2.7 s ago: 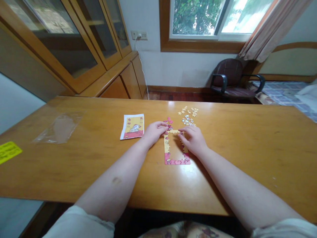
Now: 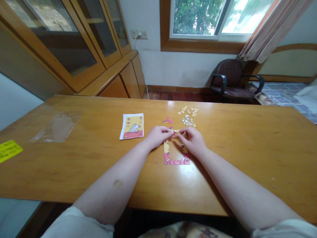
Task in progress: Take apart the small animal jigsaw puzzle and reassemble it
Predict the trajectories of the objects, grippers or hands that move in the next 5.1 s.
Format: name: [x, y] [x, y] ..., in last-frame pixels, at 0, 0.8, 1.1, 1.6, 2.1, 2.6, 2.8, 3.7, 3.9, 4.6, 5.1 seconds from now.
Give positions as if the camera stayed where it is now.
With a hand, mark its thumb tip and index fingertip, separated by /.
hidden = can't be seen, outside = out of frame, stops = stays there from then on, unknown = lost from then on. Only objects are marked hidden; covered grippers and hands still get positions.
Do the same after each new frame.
pink and white puzzle piece: [175, 134] [170, 154] [170, 155] [170, 155] [169, 154] stops
pink and white puzzle piece: [171, 128] [171, 128] [171, 128] [171, 128] [171, 128] [171, 128] [171, 128] hidden hidden [155, 125] [156, 125]
left hand: [175, 134]/[173, 138] [167, 135]/[166, 135] [166, 131]/[166, 132] [166, 129]/[165, 131] [167, 133]/[167, 133] [165, 133]/[167, 133] [162, 133]/[166, 134] [162, 126]/[161, 122] [158, 126]/[162, 124] [154, 125]/[157, 123] [155, 125]/[156, 125]
right hand: [177, 135]/[179, 135] [174, 155]/[174, 154] [174, 156]/[174, 155] [176, 157]/[173, 158] [175, 156]/[171, 156] [183, 138]/[183, 139] [182, 138]/[182, 140] [180, 134]/[178, 135] stops

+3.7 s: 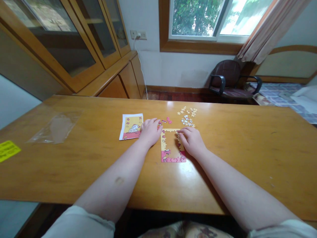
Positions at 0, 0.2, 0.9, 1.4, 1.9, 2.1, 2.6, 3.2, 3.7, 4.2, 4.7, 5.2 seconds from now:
pink and white puzzle piece: hidden hidden [155, 126] [156, 125] [172, 133] [174, 134] [175, 134] [174, 148] [177, 149] [173, 153] hidden hidden
left hand: [161, 126]/[161, 122] [158, 126]/[161, 124] [154, 125]/[156, 124] [154, 125]/[156, 125] [171, 133]/[171, 129] [173, 135]/[173, 133] [173, 135]/[173, 134] [161, 123]/[161, 125] [162, 124]/[163, 126] [164, 126]/[164, 127] [164, 147]/[159, 148] [163, 151]/[159, 150]
right hand: [180, 134]/[177, 135] [180, 133]/[178, 135] [179, 134]/[177, 136] [179, 134]/[177, 137] [176, 137]/[176, 135] [176, 137]/[176, 134] [177, 137]/[176, 135] [178, 149]/[177, 148] [180, 151]/[179, 149] [174, 152]/[173, 149] [171, 153]/[171, 153] [171, 154]/[171, 153]

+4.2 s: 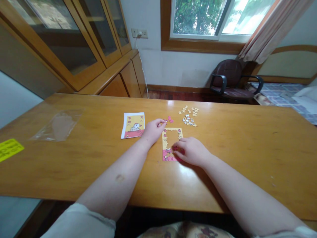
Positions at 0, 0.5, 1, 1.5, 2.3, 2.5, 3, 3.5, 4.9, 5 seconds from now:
left hand: [165, 125]/[166, 126] [165, 146]/[161, 147] [164, 149]/[160, 149] [164, 151]/[160, 149] [163, 147]/[161, 148] [165, 139]/[161, 141] [167, 138]/[161, 139] [167, 138]/[161, 139] [167, 134]/[162, 138] [167, 134]/[161, 138]
right hand: [175, 151]/[174, 148] [172, 152]/[172, 152] [172, 152]/[172, 152] [172, 151]/[172, 152] [173, 147]/[171, 148] [169, 150]/[170, 148] [169, 150]/[166, 148] [171, 151]/[168, 150] [172, 152]/[171, 149] [173, 150]/[172, 150]

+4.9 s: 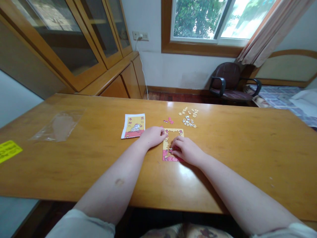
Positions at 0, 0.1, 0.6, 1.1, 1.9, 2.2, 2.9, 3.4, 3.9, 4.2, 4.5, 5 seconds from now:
pink and white puzzle piece: [170, 151] [171, 152] [180, 151] stops
pink and white puzzle piece: hidden hidden [176, 146] [176, 146] [176, 146] [176, 146] [177, 147] [171, 148] [169, 151] stops
right hand: [172, 153]/[171, 150] [173, 151]/[172, 151] [182, 150]/[182, 150] [184, 154]/[183, 152] [182, 153]/[182, 153] [184, 149]/[183, 152] [179, 148]/[182, 150] [173, 151]/[172, 148] [173, 153]/[172, 152] stops

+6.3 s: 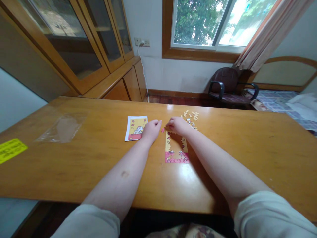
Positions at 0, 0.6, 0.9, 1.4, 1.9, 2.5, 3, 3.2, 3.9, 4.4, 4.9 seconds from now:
pink puzzle piece with dark stripe: [167, 124] [170, 127] [171, 126] [187, 143] [180, 151] [175, 154] stops
left hand: [161, 121]/[156, 128] [161, 121]/[156, 128] [162, 121]/[156, 128] [162, 121]/[156, 128] [161, 121]/[155, 128] [162, 121]/[156, 128] [161, 122]/[156, 128] [162, 122]/[156, 128] [162, 122]/[157, 129] [162, 131]/[165, 127] [168, 129]/[167, 129]
right hand: [170, 126]/[166, 126] [171, 126]/[172, 127] [174, 126]/[173, 127] [187, 144]/[186, 144] [185, 150]/[182, 150] [176, 155]/[177, 153] [177, 155]/[177, 153] [178, 157]/[177, 155] [175, 161]/[175, 157] [178, 152]/[178, 152] [185, 143]/[183, 144]

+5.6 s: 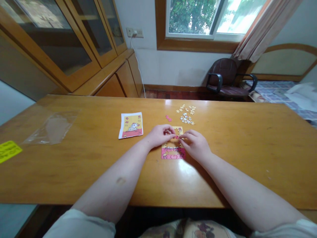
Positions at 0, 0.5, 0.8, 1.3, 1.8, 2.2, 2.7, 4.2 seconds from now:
pink puzzle piece: [177, 138] [177, 150] [178, 152] [179, 152] [178, 154] [177, 153] [177, 153] hidden
pink puzzle piece: [167, 117] [167, 117] [167, 117] [167, 117] [167, 117] [167, 117] [167, 117] [167, 150]
left hand: [174, 136]/[174, 136] [172, 132]/[172, 132] [171, 131]/[170, 133] [171, 131]/[169, 133] [171, 130]/[169, 132] [165, 130]/[166, 129] stops
right hand: [180, 139]/[179, 140] [181, 147]/[180, 149] [183, 152]/[181, 154] [184, 152]/[181, 153] [183, 154]/[178, 155] [182, 146]/[178, 147] [172, 117]/[172, 117] [169, 149]/[166, 150]

